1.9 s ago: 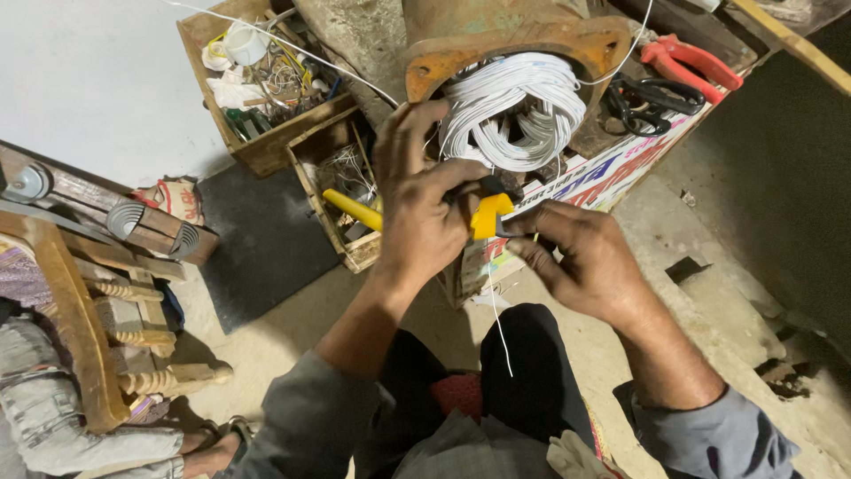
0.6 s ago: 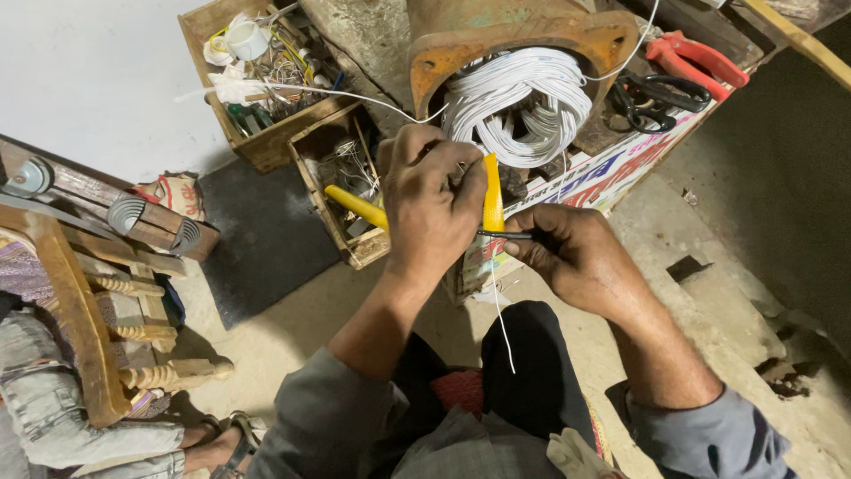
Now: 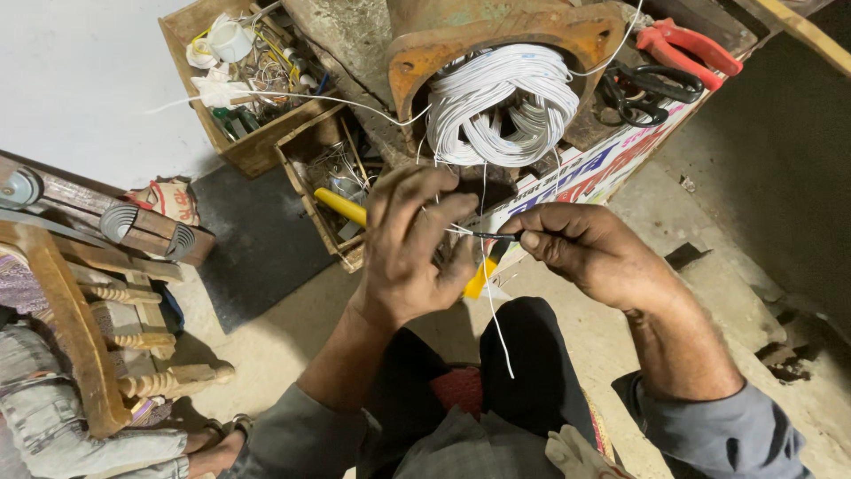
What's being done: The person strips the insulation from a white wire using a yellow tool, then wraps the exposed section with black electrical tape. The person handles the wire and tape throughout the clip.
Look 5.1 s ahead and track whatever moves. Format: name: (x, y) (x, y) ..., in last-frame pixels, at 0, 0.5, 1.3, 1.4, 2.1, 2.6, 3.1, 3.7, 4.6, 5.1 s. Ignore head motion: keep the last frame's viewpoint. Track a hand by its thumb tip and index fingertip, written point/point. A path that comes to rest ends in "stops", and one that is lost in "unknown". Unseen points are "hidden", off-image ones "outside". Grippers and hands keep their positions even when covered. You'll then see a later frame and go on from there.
yellow tape backing strip: (479, 277) (509, 312) (503, 183) (504, 186) (490, 287) (525, 352) (497, 192) (493, 297) (503, 195) (517, 189)
black electrical tape strip: (497, 250) (506, 248) (492, 216) (491, 217) (496, 247) (498, 258) (500, 226) (498, 250) (495, 230) (500, 227)
left hand: (470, 234)/(463, 202) (507, 259)/(523, 247) (474, 180)/(476, 161) (478, 184)/(480, 164) (477, 224)/(483, 184) (484, 270)/(507, 265) (478, 178)/(488, 172) (463, 241)/(473, 199) (487, 184)/(490, 174) (500, 189)/(493, 176)
right hand: (525, 243)/(506, 236) (527, 230)/(511, 228) (502, 245)/(507, 215) (502, 243)/(501, 222) (529, 235)/(510, 235) (513, 234)/(505, 235) (502, 245)/(507, 221) (517, 246)/(498, 243) (506, 255)/(509, 237) (498, 247)/(505, 228)

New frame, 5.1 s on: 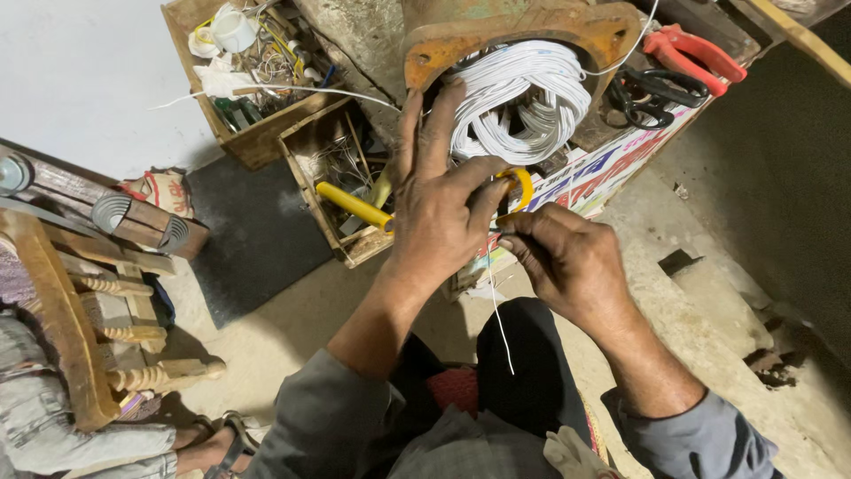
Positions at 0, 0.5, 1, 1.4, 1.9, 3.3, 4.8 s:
yellow tape backing strip: (523, 188) (504, 255) (506, 306) (492, 214) (510, 194) (487, 310) (477, 243)
black electrical tape strip: (504, 225) (504, 245) (498, 258) (500, 244) (503, 229) (493, 255) (495, 236)
left hand: (506, 187)/(499, 174) (480, 212)/(484, 193) (507, 285)/(506, 281) (474, 169)/(479, 176) (506, 177)/(499, 166) (477, 274)/(487, 273) (470, 225)/(452, 229)
right hand: (502, 245)/(510, 226) (526, 232)/(509, 241) (515, 238)/(507, 238) (507, 248)/(510, 237) (504, 242)/(512, 223) (515, 237)/(508, 234) (526, 238)/(512, 228)

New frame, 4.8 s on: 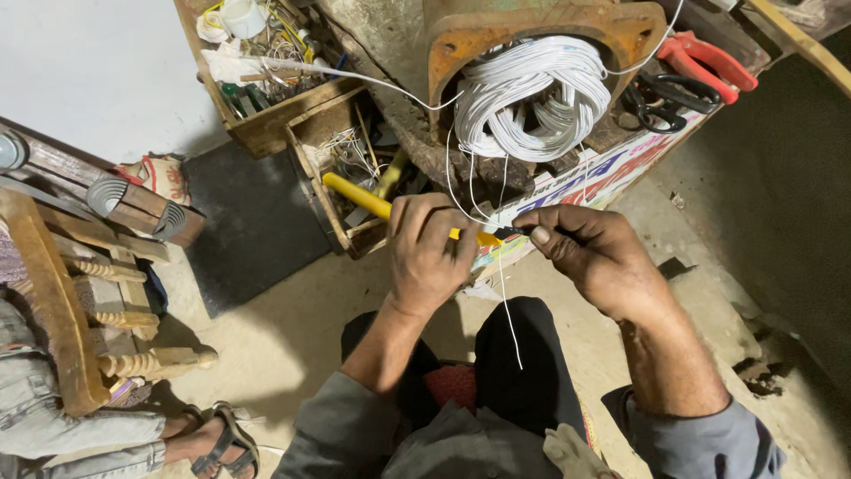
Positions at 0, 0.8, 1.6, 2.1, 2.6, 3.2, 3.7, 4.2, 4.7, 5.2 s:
yellow tape backing strip: (484, 239) (509, 283) (512, 208) (497, 231) (533, 234) (514, 243) (514, 252) (523, 255) (494, 299) (520, 206)
white wire with taped joint: (513, 232) (522, 226) (526, 230) (525, 231) (554, 227) (535, 227) (538, 224) (533, 226) (525, 230) (539, 233)
black electrical tape strip: (503, 233) (515, 242) (521, 229) (511, 228) (516, 229) (521, 230) (521, 229) (517, 231) (503, 247) (530, 230)
left hand: (477, 220)/(460, 224) (504, 271)/(515, 263) (503, 182)/(517, 178) (464, 228)/(469, 214) (523, 248)/(525, 208) (496, 228)/(481, 212) (507, 212)/(516, 198) (519, 251)/(527, 247) (490, 276)/(494, 267) (508, 186)/(511, 172)
right hand: (535, 235)/(520, 226) (541, 224)/(531, 224) (521, 239)/(525, 217) (529, 244)/(519, 226) (547, 236)/(532, 229) (552, 230)/(534, 218) (552, 229)/(533, 220) (548, 230)/(532, 224) (536, 237)/(529, 223) (527, 243)/(538, 227)

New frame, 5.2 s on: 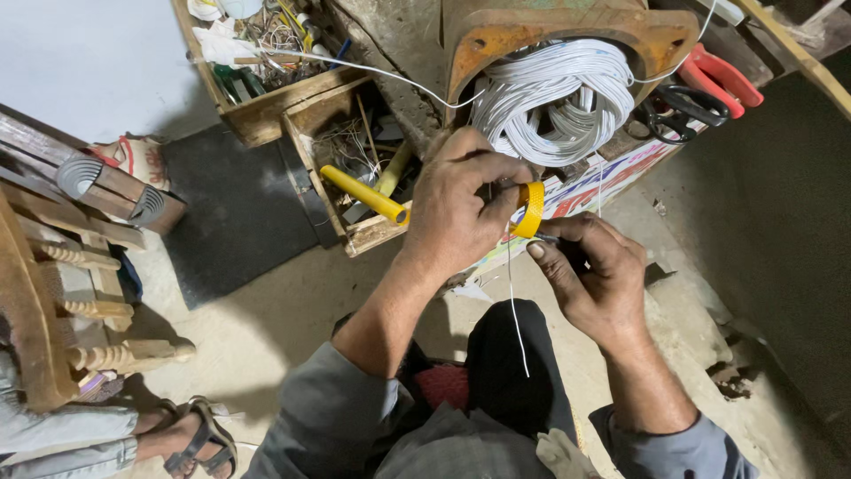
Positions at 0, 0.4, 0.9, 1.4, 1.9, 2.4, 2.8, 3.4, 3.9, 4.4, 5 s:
yellow tape backing strip: (529, 210) (538, 202) (510, 217) (512, 217) (510, 218) (507, 225) (486, 298) hidden hidden hidden hidden
black electrical tape strip: (539, 236) (529, 231) (524, 235) (524, 236) (526, 238) (525, 244) (527, 237) (532, 245) (523, 254) (519, 229) (523, 228)
left hand: (518, 189)/(523, 175) (532, 190)/(521, 188) (480, 223)/(466, 221) (497, 220)/(488, 204) (461, 226)/(459, 218) (529, 264)/(527, 261) (495, 276)/(484, 271) (510, 243)/(528, 236) (514, 278)/(521, 264) (524, 213)/(515, 198) (495, 196)/(492, 180)
right hand: (533, 248)/(544, 232) (532, 242)/(536, 227) (545, 248)/(529, 234) (553, 242)/(534, 234) (547, 245)/(530, 233) (551, 244)/(536, 233) (549, 243)/(532, 231) (550, 240)/(533, 228) (542, 245)/(535, 228) (525, 250)/(536, 239) (524, 247)/(531, 231)

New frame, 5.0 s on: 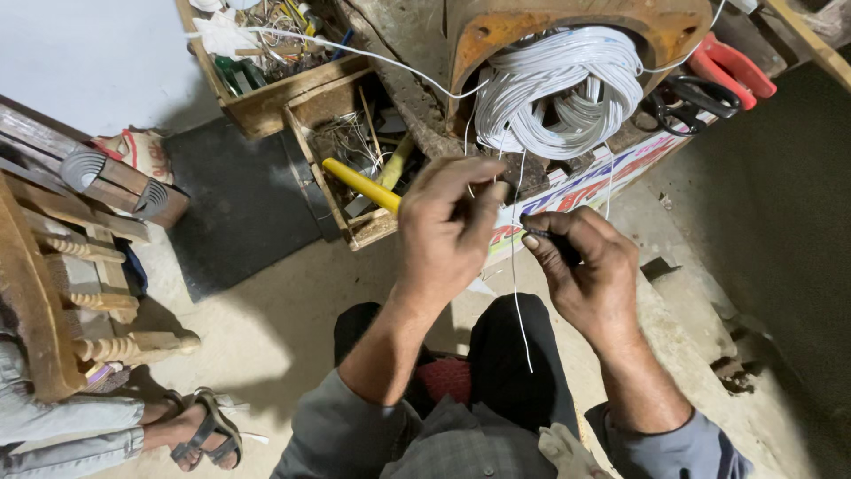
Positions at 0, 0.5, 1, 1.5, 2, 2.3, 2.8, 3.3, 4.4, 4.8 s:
white wire with taped joint: (535, 233) (533, 232) (527, 237) (532, 235) (534, 235) (531, 231) (559, 230) (537, 230) (551, 213) (570, 214)
black electrical tape strip: (527, 222) (524, 233) (516, 238) (521, 239) (523, 241) (521, 226) (543, 229) (532, 230) (548, 214) (556, 212)
left hand: (498, 190)/(496, 174) (496, 228)/(486, 211) (494, 253)/(510, 212) (504, 237)/(500, 223) (517, 257)/(519, 242) (509, 218)/(503, 207) (532, 218)/(522, 202) (523, 211)/(506, 188) (514, 222)/(538, 198) (525, 220)/(544, 199)
right hand: (528, 242)/(535, 226) (546, 242)/(529, 225) (534, 247)/(524, 231) (548, 241)/(532, 230) (547, 242)/(534, 230) (534, 243)/(526, 226) (533, 257)/(554, 242) (528, 249)/(554, 225) (566, 216)/(555, 216) (567, 241)/(555, 211)

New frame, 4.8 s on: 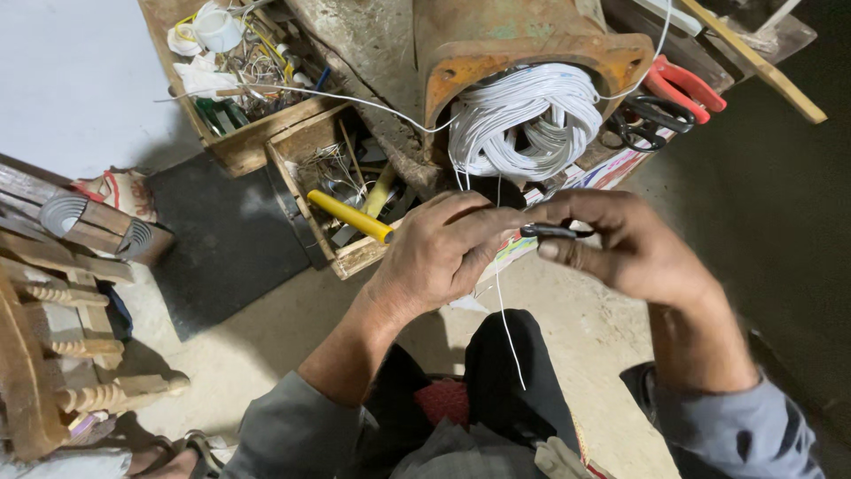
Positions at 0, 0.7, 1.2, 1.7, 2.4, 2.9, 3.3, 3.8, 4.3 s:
white wire with taped joint: (548, 232) (542, 236) (530, 228) (548, 235) (537, 241) (533, 238) (524, 247) stops
black electrical tape strip: (535, 230) (530, 239) (528, 225) (537, 233) (524, 241) (528, 237) (520, 247) (526, 241) (513, 247)
left hand: (507, 240)/(522, 218) (514, 230)/(518, 218) (515, 239)/(510, 223) (511, 240)/(518, 221) (496, 252)/(504, 228) (501, 247)/(522, 237) (512, 251)/(507, 242) (508, 243)/(509, 231) (495, 257)/(491, 231)
right hand: (548, 256)/(534, 228) (529, 255)/(538, 254) (535, 218)/(536, 209) (540, 213)/(520, 206) (542, 257)/(534, 233) (542, 251)/(522, 228) (536, 261)/(529, 246) (541, 257)/(545, 242) (549, 256)/(554, 224)

